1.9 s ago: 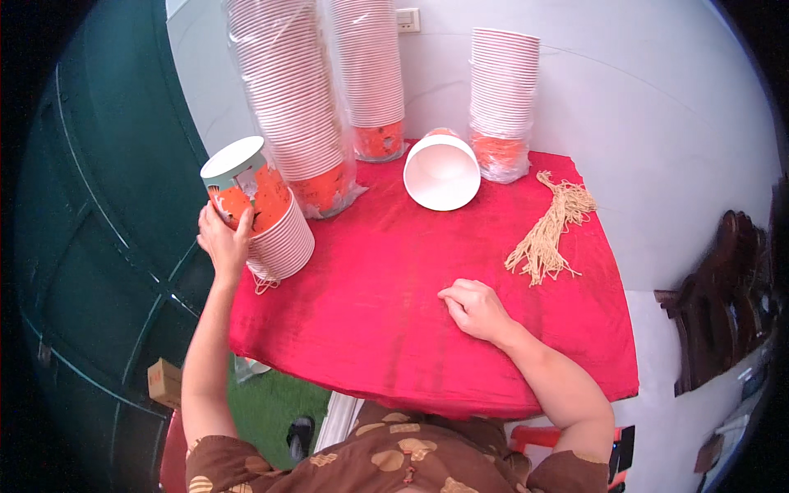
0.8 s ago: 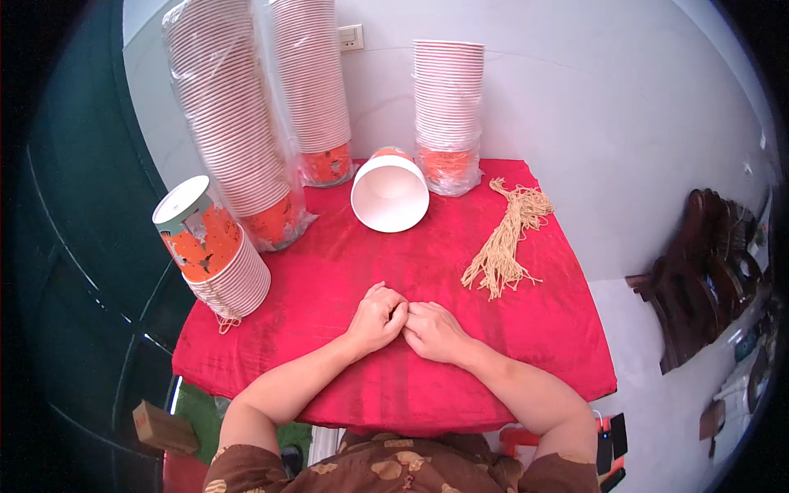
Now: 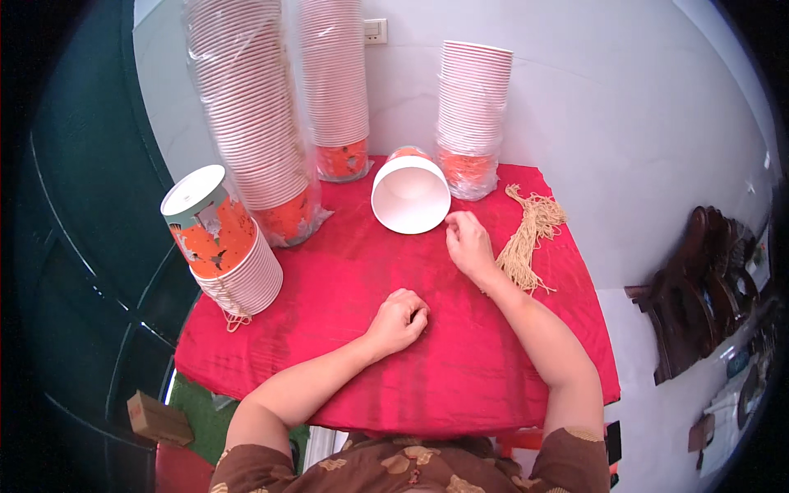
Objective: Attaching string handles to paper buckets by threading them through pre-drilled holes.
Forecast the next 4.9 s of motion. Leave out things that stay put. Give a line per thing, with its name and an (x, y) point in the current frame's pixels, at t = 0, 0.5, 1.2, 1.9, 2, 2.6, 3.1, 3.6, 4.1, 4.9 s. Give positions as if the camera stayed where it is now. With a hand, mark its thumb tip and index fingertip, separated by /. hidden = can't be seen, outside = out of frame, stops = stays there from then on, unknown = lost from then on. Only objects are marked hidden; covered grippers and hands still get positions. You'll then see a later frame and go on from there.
orange printed paper bucket: (411, 196) (409, 196) (407, 200) (429, 259) (432, 260) (431, 262) (394, 271) (382, 271) stops
left hand: (421, 311)/(422, 312) (427, 316)/(426, 316) (427, 317)/(426, 317) (371, 278)/(365, 258) (372, 273)/(361, 253) (391, 275)/(387, 281) (304, 245)/(315, 237) (293, 242)/(310, 238) (296, 245)/(311, 242) (365, 284)/(347, 290)
right hand: (450, 230)/(450, 221) (443, 188)/(450, 178) (445, 192)/(443, 184) (484, 229)/(478, 221) (486, 229)/(480, 221) (475, 276)/(473, 273) (438, 282)/(428, 278) (521, 260)/(521, 256) (531, 281)/(529, 276) (457, 304)/(460, 303)

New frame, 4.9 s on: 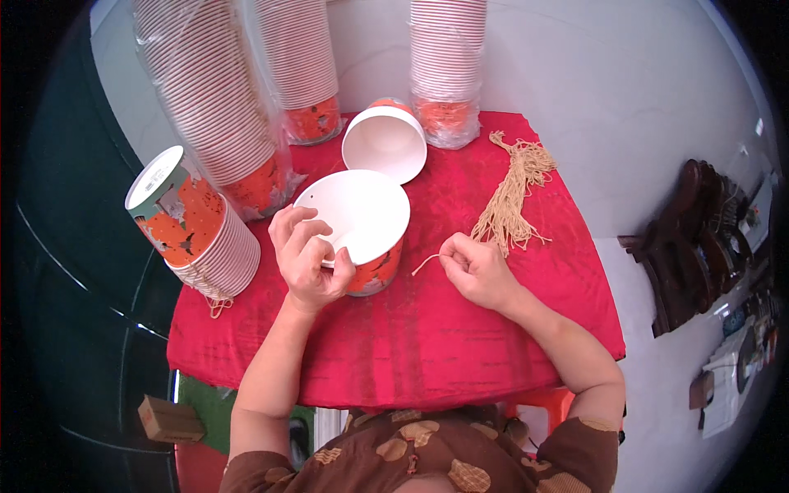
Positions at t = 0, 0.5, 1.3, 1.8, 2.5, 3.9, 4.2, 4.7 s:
single tan string handle: (438, 256) (438, 261) (429, 291) (428, 290) (425, 290) (406, 254) (401, 250) (433, 254)
left hand: (344, 248)/(324, 256) (416, 302)/(409, 304) (411, 275)/(410, 303) (410, 280)/(412, 295) (413, 286)/(413, 292) (350, 263)/(343, 248) (348, 246)/(345, 231) (387, 248)/(390, 249)
right hand: (447, 260)/(450, 259) (445, 265)/(442, 262) (439, 292)/(439, 288) (437, 290)/(437, 288) (432, 290)/(431, 291) (415, 261)/(426, 266) (410, 256)/(422, 260) (403, 249)/(408, 255)

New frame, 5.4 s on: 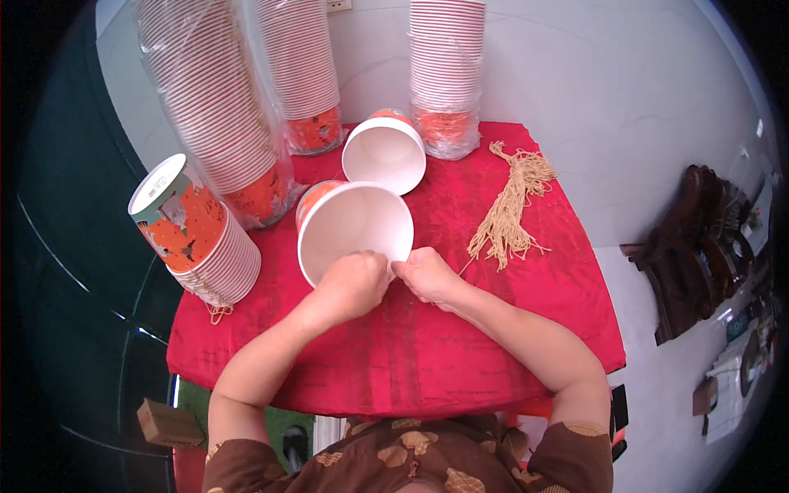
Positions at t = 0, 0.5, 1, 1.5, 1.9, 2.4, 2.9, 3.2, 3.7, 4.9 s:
orange printed paper bucket: (354, 229) (344, 248) (367, 235) (362, 237) (361, 238) (361, 236) (362, 235) (358, 239) (358, 240) (367, 233)
single tan string handle: (464, 269) (462, 267) (408, 277) (409, 284) (393, 315) (415, 335) stops
left hand: (387, 276)/(374, 278) (388, 289)/(381, 290) (397, 278)/(393, 281) (397, 286)/(395, 281) (399, 286)/(396, 282) (398, 284)/(397, 281) (403, 281)/(398, 279) (398, 278)/(393, 279) (398, 286)/(395, 282) (393, 281)/(388, 275)
right hand: (393, 263)/(395, 279) (411, 284)/(412, 281) (417, 276)/(420, 277) (418, 285)/(427, 286) (400, 322)/(406, 319) (412, 278)/(407, 266) (411, 276)/(414, 274) (414, 278)/(416, 275) (413, 281)/(411, 275) (415, 274)/(406, 260)

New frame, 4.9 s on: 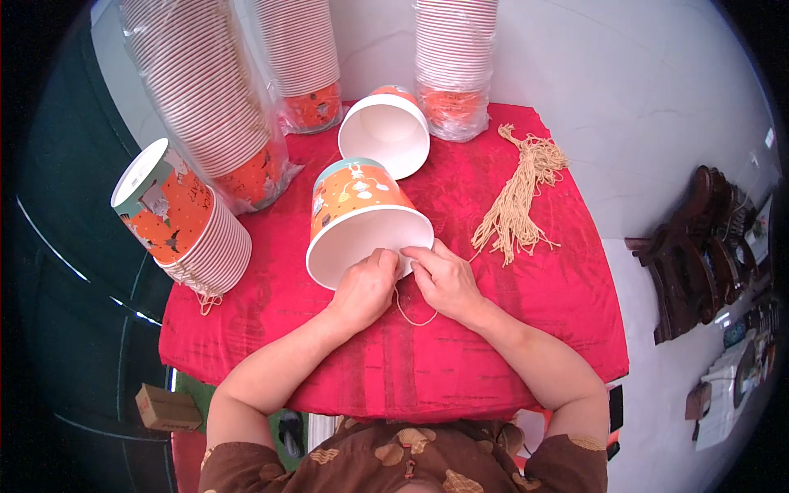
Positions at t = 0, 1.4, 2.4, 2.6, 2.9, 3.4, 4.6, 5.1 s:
single tan string handle: (418, 324) (413, 306) (422, 310) (421, 308) (419, 301) (418, 297) (407, 279) (410, 273)
left hand: (393, 272)/(388, 264) (382, 269)/(375, 268) (404, 274)/(400, 277) stops
right hand: (417, 265)/(408, 250) (417, 288)/(420, 287) (421, 277)/(422, 274) (419, 281)/(429, 272) (421, 286)/(429, 280) (421, 272)/(427, 267) (416, 281)/(419, 277) (415, 276)/(417, 271)

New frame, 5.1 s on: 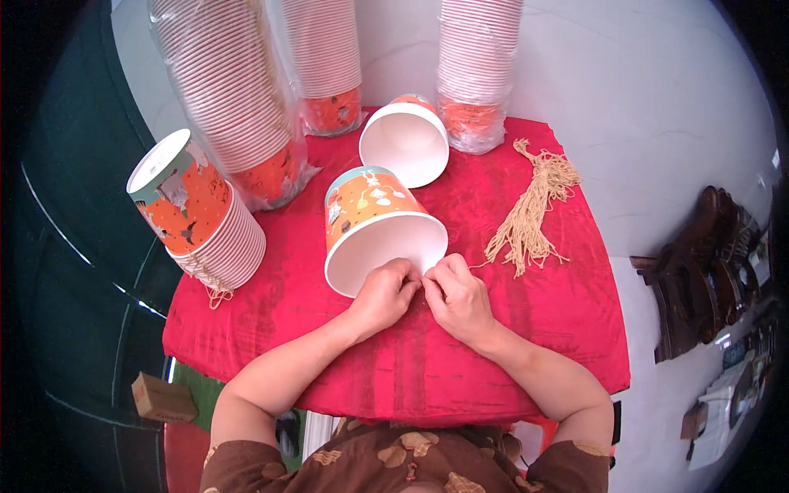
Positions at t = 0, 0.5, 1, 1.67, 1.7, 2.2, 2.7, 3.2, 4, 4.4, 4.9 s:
left hand: (415, 285)/(412, 281) (420, 275)/(421, 281) (414, 269)/(417, 274) (401, 274)/(408, 271) (402, 275)/(407, 271) (412, 284)/(409, 282) (410, 280)/(409, 279) (411, 281)/(408, 281) (412, 281)/(406, 282) (406, 278)/(401, 282) (404, 275)/(400, 280)

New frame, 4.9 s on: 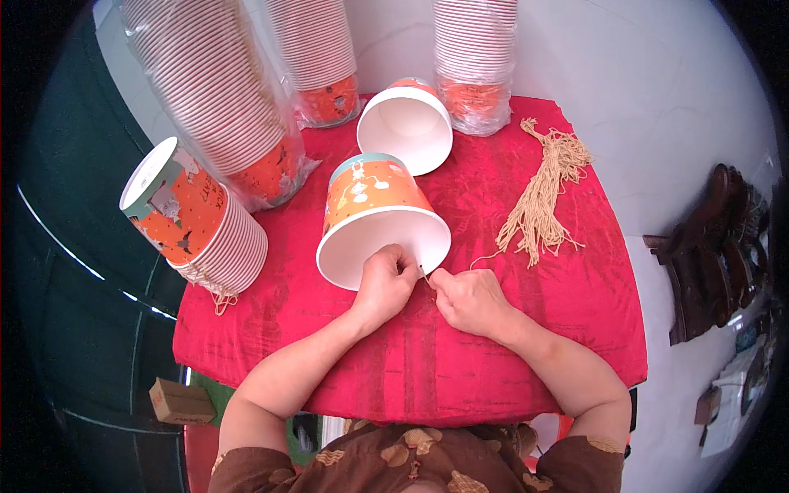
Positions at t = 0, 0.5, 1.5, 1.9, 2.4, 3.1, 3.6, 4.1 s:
orange printed paper bucket: (381, 217) (385, 218) (458, 203) (437, 208) (390, 188) (341, 183) (370, 199) (369, 201)
single tan string handle: (428, 280) (425, 283) (507, 257) (486, 237) (455, 209) (359, 253) (380, 266) (380, 265)
left hand: (412, 268)/(408, 274) (409, 267)/(405, 270) (424, 281)/(400, 294) (406, 263)/(374, 277) (369, 243)/(376, 259) (363, 234)/(385, 250) (383, 247)/(403, 261) (382, 247)/(397, 267)
right hand: (442, 291)/(440, 286) (438, 300)/(442, 295) (515, 202)/(523, 214) (503, 230)/(499, 212) (472, 241)/(476, 228) (448, 262)/(443, 257) (480, 233)/(474, 222) (467, 242)/(460, 222)

